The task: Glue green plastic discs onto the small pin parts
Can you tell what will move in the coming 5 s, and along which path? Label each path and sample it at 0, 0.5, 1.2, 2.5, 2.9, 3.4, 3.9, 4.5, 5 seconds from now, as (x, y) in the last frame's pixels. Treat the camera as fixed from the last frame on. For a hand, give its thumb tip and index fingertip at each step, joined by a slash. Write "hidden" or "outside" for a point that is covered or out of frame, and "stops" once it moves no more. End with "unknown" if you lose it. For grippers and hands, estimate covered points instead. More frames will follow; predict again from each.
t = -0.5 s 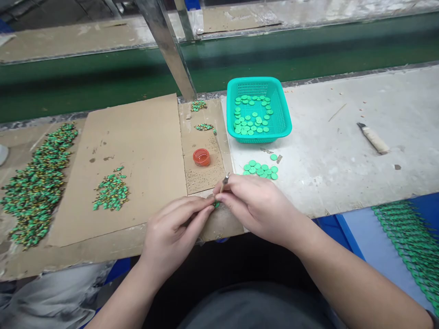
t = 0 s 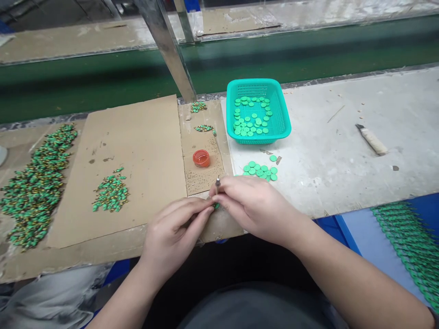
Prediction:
thin wooden glue brush: (217, 187) (218, 187) (220, 198) (275, 227) (337, 236) (336, 233) (312, 226) (273, 232) (254, 180)
green plastic disc: (217, 207) (216, 207) hidden (217, 224) (310, 155) (306, 161) stops
small green and gold pin part: (214, 207) (214, 205) hidden (210, 222) (311, 150) (310, 159) stops
left hand: (208, 209)/(214, 207) (208, 208)/(215, 206) (208, 210)/(215, 207) (208, 226)/(208, 220) (315, 151)/(310, 152) (251, 189)/(256, 189) (240, 165)/(244, 175) (197, 217)/(199, 213) (195, 232)/(205, 218)
right hand: (216, 196)/(212, 204) (217, 197)/(216, 205) (216, 206)/(214, 215) (276, 227)/(265, 227) (343, 234)/(318, 230) (343, 233)/(317, 223) (314, 227)/(296, 222) (271, 220)/(265, 185) (254, 163)/(227, 172)

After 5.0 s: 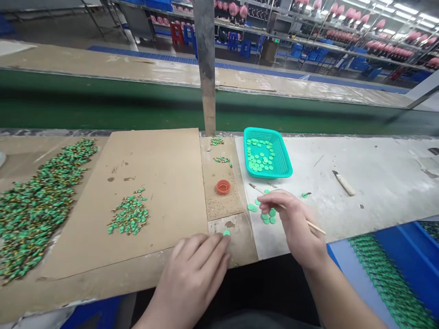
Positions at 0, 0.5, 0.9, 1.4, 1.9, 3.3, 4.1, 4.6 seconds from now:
thin wooden glue brush: (287, 209) (266, 183) (245, 174) (239, 178) (239, 178) (245, 257) (256, 249) (245, 174)
left hand: (223, 254)/(231, 241) (216, 255)/(228, 246) (218, 257)/(227, 244) (220, 258)/(226, 244) (221, 257)/(226, 245) (217, 264)/(226, 249) (218, 262)/(227, 249) (219, 260)/(228, 243)
right hand: (289, 198)/(260, 201) (253, 180)/(246, 186) (228, 177)/(229, 188) (222, 180)/(226, 191) (222, 179)/(227, 191) (234, 248)/(227, 243) (246, 242)/(237, 234) (226, 177)/(229, 189)

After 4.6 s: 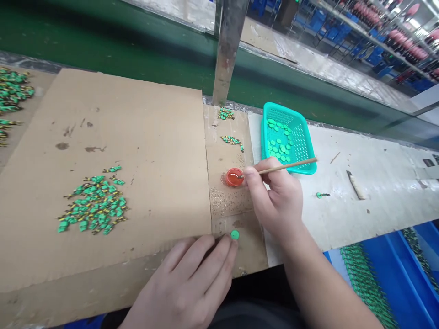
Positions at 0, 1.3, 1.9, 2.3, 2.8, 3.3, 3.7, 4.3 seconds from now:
thin wooden glue brush: (278, 168) (286, 290) (279, 290) (279, 288) (315, 278) (250, 253) (263, 261) (283, 282)
left hand: (225, 268)/(237, 248) (223, 272)/(233, 253) (223, 272)/(232, 255) (223, 271)/(232, 257) (226, 266)/(236, 248) (225, 277)/(232, 266) outside outside
right hand: (249, 167)/(249, 184) (266, 266)/(255, 262) (256, 260)/(246, 257) (256, 259)/(246, 256) (269, 243)/(263, 235) (243, 250)/(236, 253) (247, 263)/(249, 261) (265, 269)/(262, 277)

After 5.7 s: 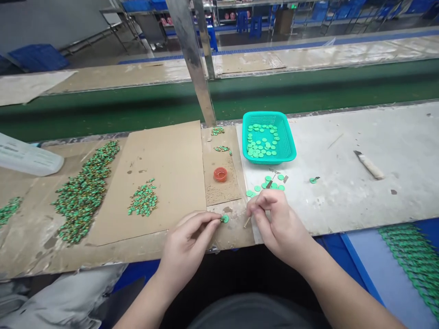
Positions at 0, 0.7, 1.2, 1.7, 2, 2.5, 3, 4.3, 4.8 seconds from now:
thin wooden glue brush: (259, 200) (256, 200) (255, 204) (234, 199) (232, 199) (227, 198) (240, 210) (266, 215) (264, 216)
green plastic disc: (226, 218) (226, 218) (227, 219) (227, 218) (227, 219) (227, 219) hidden (206, 274) (205, 279)
small green and gold pin part: (222, 218) (224, 217) (226, 218) (225, 218) (225, 218) (226, 218) (226, 219) (199, 263) (199, 268)
left hand: (217, 219)/(221, 222) (221, 219)/(224, 220) (222, 221)/(225, 221) (221, 221)/(225, 220) (221, 220)/(225, 221) (221, 221)/(226, 220) (221, 221)/(226, 220) (199, 258)/(201, 258) (198, 262)/(202, 257)
right hand: (255, 207)/(255, 210) (251, 205)/(246, 210) (251, 210)/(243, 216) (232, 207)/(230, 216) (231, 208)/(227, 217) (228, 206)/(223, 214) (236, 216)/(230, 221) (256, 220)/(250, 223) (257, 221)/(250, 225)

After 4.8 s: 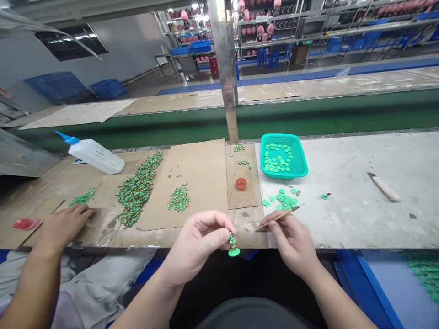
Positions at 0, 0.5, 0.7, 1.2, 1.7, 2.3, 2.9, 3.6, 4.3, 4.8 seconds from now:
thin wooden glue brush: (279, 218) (278, 217) (277, 217) (371, 258) (390, 272) (358, 261) (330, 272) (292, 202) (299, 202) (287, 180)
green plastic disc: (234, 252) (238, 248) (244, 241) (317, 197) (326, 191) (324, 196) stops
small green and gold pin part: (232, 240) (233, 239) (240, 233) (316, 194) (327, 189) (327, 194) stops
left hand: (235, 231)/(232, 237) (240, 233)/(233, 237) (242, 231)/(234, 234) (320, 194)/(318, 197) (331, 188)/(326, 190) (293, 188)/(291, 190) (243, 220)/(242, 231) (239, 224)/(239, 219) (234, 228)/(237, 227) (237, 229)/(243, 226)
right hand: (272, 221)/(266, 225) (273, 221)/(267, 225) (272, 219)/(265, 223) (368, 260)/(352, 254) (381, 270)/(368, 265) (358, 267)/(345, 257) (327, 270)/(331, 236) (293, 198)/(275, 200) (287, 201)/(280, 198) (268, 179)/(267, 185)

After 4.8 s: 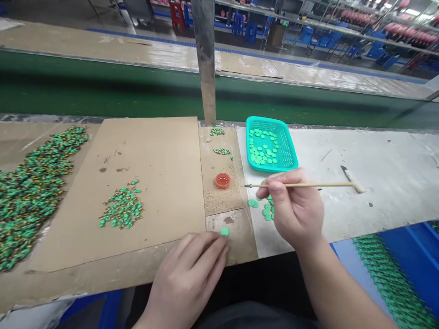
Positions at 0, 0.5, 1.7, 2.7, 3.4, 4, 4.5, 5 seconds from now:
thin wooden glue brush: (299, 186) (242, 166) (239, 166) (262, 262) (259, 259) (276, 194) (242, 165) (240, 166)
left hand: (220, 247)/(228, 241) (211, 257)/(225, 253) (215, 252)/(222, 249) (219, 250)/(226, 243) (219, 249)/(225, 243) (220, 249)/(225, 242) (215, 251)/(225, 249) (215, 250)/(225, 249)
right hand: (271, 183)/(268, 190) (226, 167)/(234, 184) (225, 167)/(232, 183) (239, 247)/(233, 250) (236, 246)/(230, 252) (257, 191)/(242, 191) (224, 169)/(230, 184) (225, 169)/(230, 181)

